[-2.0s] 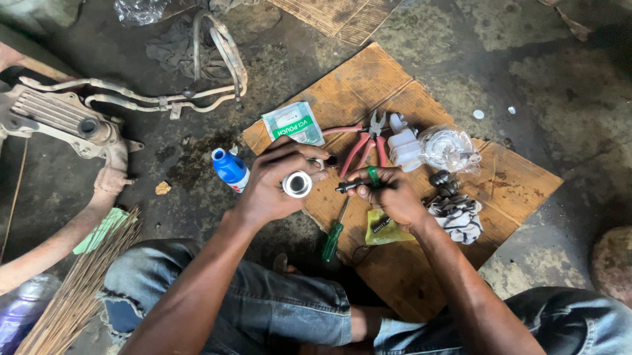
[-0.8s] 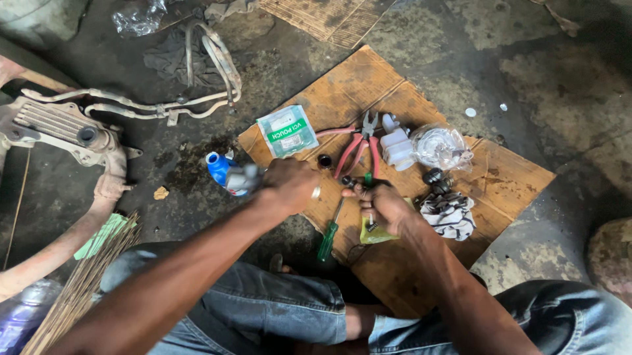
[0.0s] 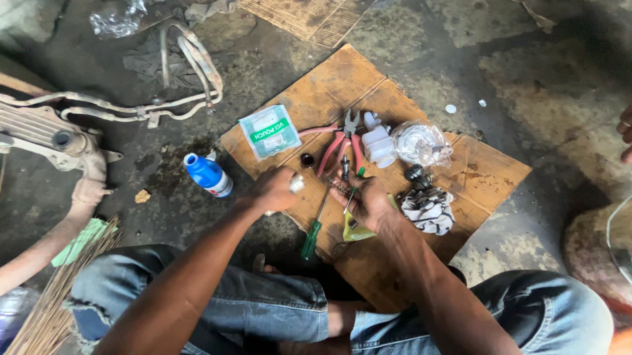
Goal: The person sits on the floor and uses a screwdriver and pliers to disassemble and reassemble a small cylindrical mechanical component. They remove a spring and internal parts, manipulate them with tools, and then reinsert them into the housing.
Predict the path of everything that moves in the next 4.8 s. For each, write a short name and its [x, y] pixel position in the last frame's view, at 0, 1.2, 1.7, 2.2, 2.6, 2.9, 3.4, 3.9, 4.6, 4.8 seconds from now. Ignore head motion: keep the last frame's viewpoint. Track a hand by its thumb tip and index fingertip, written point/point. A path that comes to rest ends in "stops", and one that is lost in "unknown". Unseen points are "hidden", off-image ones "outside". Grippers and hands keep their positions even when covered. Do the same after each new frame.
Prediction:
silver cylindrical metal housing: [293, 185] [279, 216] stops
black and steel piston: [345, 168] [309, 164] [303, 163] [306, 167] [319, 175] [320, 175] [324, 178] [325, 183] [323, 177] [323, 175]
small coil spring: [339, 184] [328, 176] [325, 174] [325, 182] [343, 174] [335, 172] hidden hidden hidden hidden
small green screwdriver: [355, 183] [354, 175] [368, 175] [368, 169] [365, 167] [362, 169] [354, 167] [357, 174] [353, 176] [359, 167]
left hand: [292, 196]/[293, 189] [328, 180]/[321, 166] [317, 181]/[314, 168] [320, 187]/[313, 176] [323, 189]/[326, 170] [322, 189]/[327, 170] [326, 192]/[324, 182] [320, 199]/[320, 195] [317, 203]/[319, 194] [320, 190]/[321, 171]
right hand: [352, 171]/[341, 173] [343, 177]/[343, 174] [363, 183]/[364, 185] [358, 179]/[351, 169] [348, 176]/[338, 162] [345, 175]/[336, 165] [332, 174]/[327, 169] [338, 182]/[329, 171] [335, 187]/[332, 180] [337, 176]/[334, 167]

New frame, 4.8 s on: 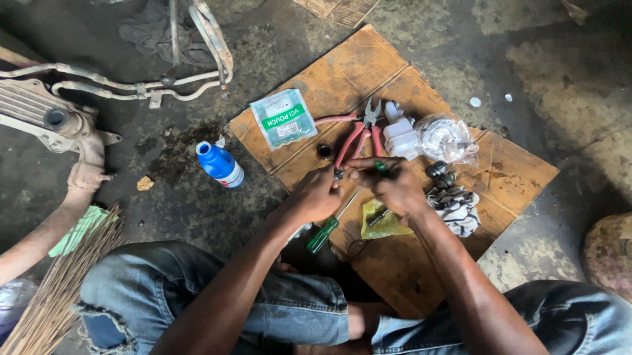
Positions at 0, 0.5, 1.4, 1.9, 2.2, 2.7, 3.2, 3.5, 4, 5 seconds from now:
black and steel piston: [338, 175] [325, 165] [327, 185] [328, 186] [330, 187] [343, 204] [344, 205] [332, 190] [332, 188] [332, 176]
small coil spring: hidden hidden [361, 176] [347, 179] [342, 185] [342, 188] [342, 190] [342, 191] [340, 188] [341, 183]
small green screwdriver: [380, 169] [365, 183] [382, 173] [372, 175] [361, 187] [373, 208] [386, 231] [375, 190] [357, 191] [373, 187]
left hand: [334, 191]/[335, 170] [347, 175]/[336, 175] [329, 194]/[325, 192] [330, 193]/[325, 193] [339, 200]/[325, 198] [323, 200]/[324, 206] [327, 200]/[320, 209] [323, 203]/[327, 184] [334, 199]/[325, 187] [330, 181]/[333, 157]
right hand: [356, 178]/[352, 168] [345, 192]/[343, 184] [365, 183]/[362, 166] [344, 181]/[347, 172] [359, 201]/[347, 178] [359, 223]/[351, 218] [351, 200]/[351, 208] [352, 177]/[348, 189] [346, 195]/[344, 183] [348, 192]/[346, 187]

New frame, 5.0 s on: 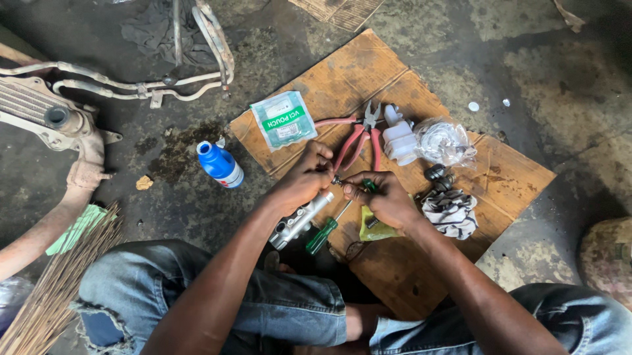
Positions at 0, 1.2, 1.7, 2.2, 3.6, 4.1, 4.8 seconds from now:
silver cylindrical metal housing: [300, 220] [317, 206] [343, 198] [337, 193] [338, 87] [351, 82] [472, 145]
black and steel piston: [331, 177] [370, 149] [373, 139] [360, 151] [346, 136] [343, 129] [342, 123]
small coil spring: [340, 183] [362, 176] [359, 167] [351, 172] hidden hidden hidden
small green screwdriver: [371, 187] [383, 166] [385, 161] [376, 167] [371, 155] [365, 149] [378, 145]
left hand: [329, 181]/[332, 158] [322, 212]/[315, 191] [348, 204]/[339, 185] [364, 199]/[354, 177] [309, 128]/[313, 119] [307, 123]/[305, 112] [308, 120]/[318, 116]
right hand: [346, 192]/[345, 187] [363, 169]/[369, 139] [361, 162]/[379, 125] [350, 173]/[364, 137] [346, 143]/[356, 136] [346, 137]/[349, 123] [346, 141]/[352, 118]

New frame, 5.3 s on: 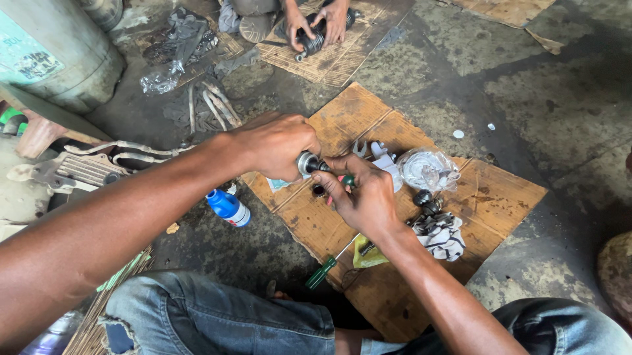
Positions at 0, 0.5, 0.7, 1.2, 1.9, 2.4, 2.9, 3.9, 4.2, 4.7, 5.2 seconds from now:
silver cylindrical metal housing: [304, 164] [302, 162] [302, 161] [305, 158] [307, 160] [313, 167] [314, 169] [316, 173] [314, 166] stops
black and steel piston: [319, 166] [314, 167] [313, 166] [312, 164] [319, 171] [325, 177] stops
small green screwdriver: [348, 181] [347, 181] [349, 181] [349, 183] [367, 164] [358, 151] [357, 158] [354, 157] [354, 157] [358, 162] [352, 166]
left hand: [297, 174]/[304, 165] [295, 184]/[309, 159] [295, 186]/[307, 159] [300, 170]/[303, 158] [303, 178]/[306, 163] [312, 184]/[317, 166] [310, 186]/[304, 174] [317, 208]/[296, 173] [329, 202]/[300, 176] stops
right hand: [319, 179]/[326, 165] [322, 181]/[322, 162] [324, 183]/[323, 166] [322, 184]/[319, 168] [344, 173]/[338, 148] [391, 132]/[364, 127] [366, 147]/[353, 153] [333, 174]/[356, 155] [334, 172]/[358, 154] [341, 168]/[365, 159] [339, 173]/[356, 165]

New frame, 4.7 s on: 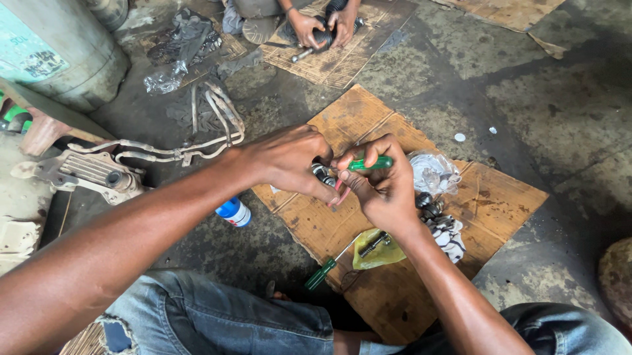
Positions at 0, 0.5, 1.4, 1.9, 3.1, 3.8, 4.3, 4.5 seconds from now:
black and steel piston: [328, 178] [328, 177] [330, 168] [317, 171] [324, 178] [321, 181] [327, 183] [326, 183]
small green screwdriver: [361, 165] [356, 168] [364, 171] [378, 156] [364, 173] [363, 178] [368, 178] [369, 177]
left hand: [331, 209]/[300, 175] [331, 207]/[302, 178] [334, 186]/[313, 172] [323, 194]/[309, 171] [322, 199]/[315, 169] [316, 196]/[310, 170] [332, 201]/[319, 168] [332, 204]/[318, 171]
right hand: [345, 171]/[369, 162] [343, 175]/[360, 168] [346, 173]/[367, 167] [355, 163]/[366, 158] [332, 173]/[352, 170] [331, 183]/[354, 176] [334, 184]/[360, 173] [333, 185]/[360, 174]

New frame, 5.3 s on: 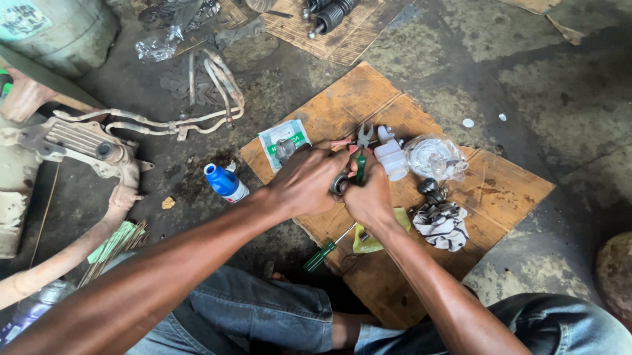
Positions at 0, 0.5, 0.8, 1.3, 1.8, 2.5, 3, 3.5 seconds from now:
silver cylindrical metal housing: [321, 174] [316, 179] [324, 185] [324, 186] [329, 190] [334, 189] stops
small green screwdriver: [360, 170] [371, 177] [374, 185] [380, 216] stops
large dark green screwdriver: [326, 250] [326, 250] [326, 250] [322, 254] [350, 150] [297, 152] [302, 134] [299, 150]
left hand: [325, 190]/[345, 161] [313, 195]/[312, 166] [332, 203]/[317, 180] [335, 200]/[318, 183] [342, 204]/[340, 185] [348, 203]/[345, 185] [345, 191]/[342, 180] [348, 198]/[340, 183]
right hand: [341, 180]/[350, 169] [365, 165]/[361, 157] [366, 185]/[368, 172] [344, 267]/[327, 256] [395, 108]/[380, 132] [336, 132]/[330, 157] [337, 116]/[336, 136] [330, 136]/[331, 153]

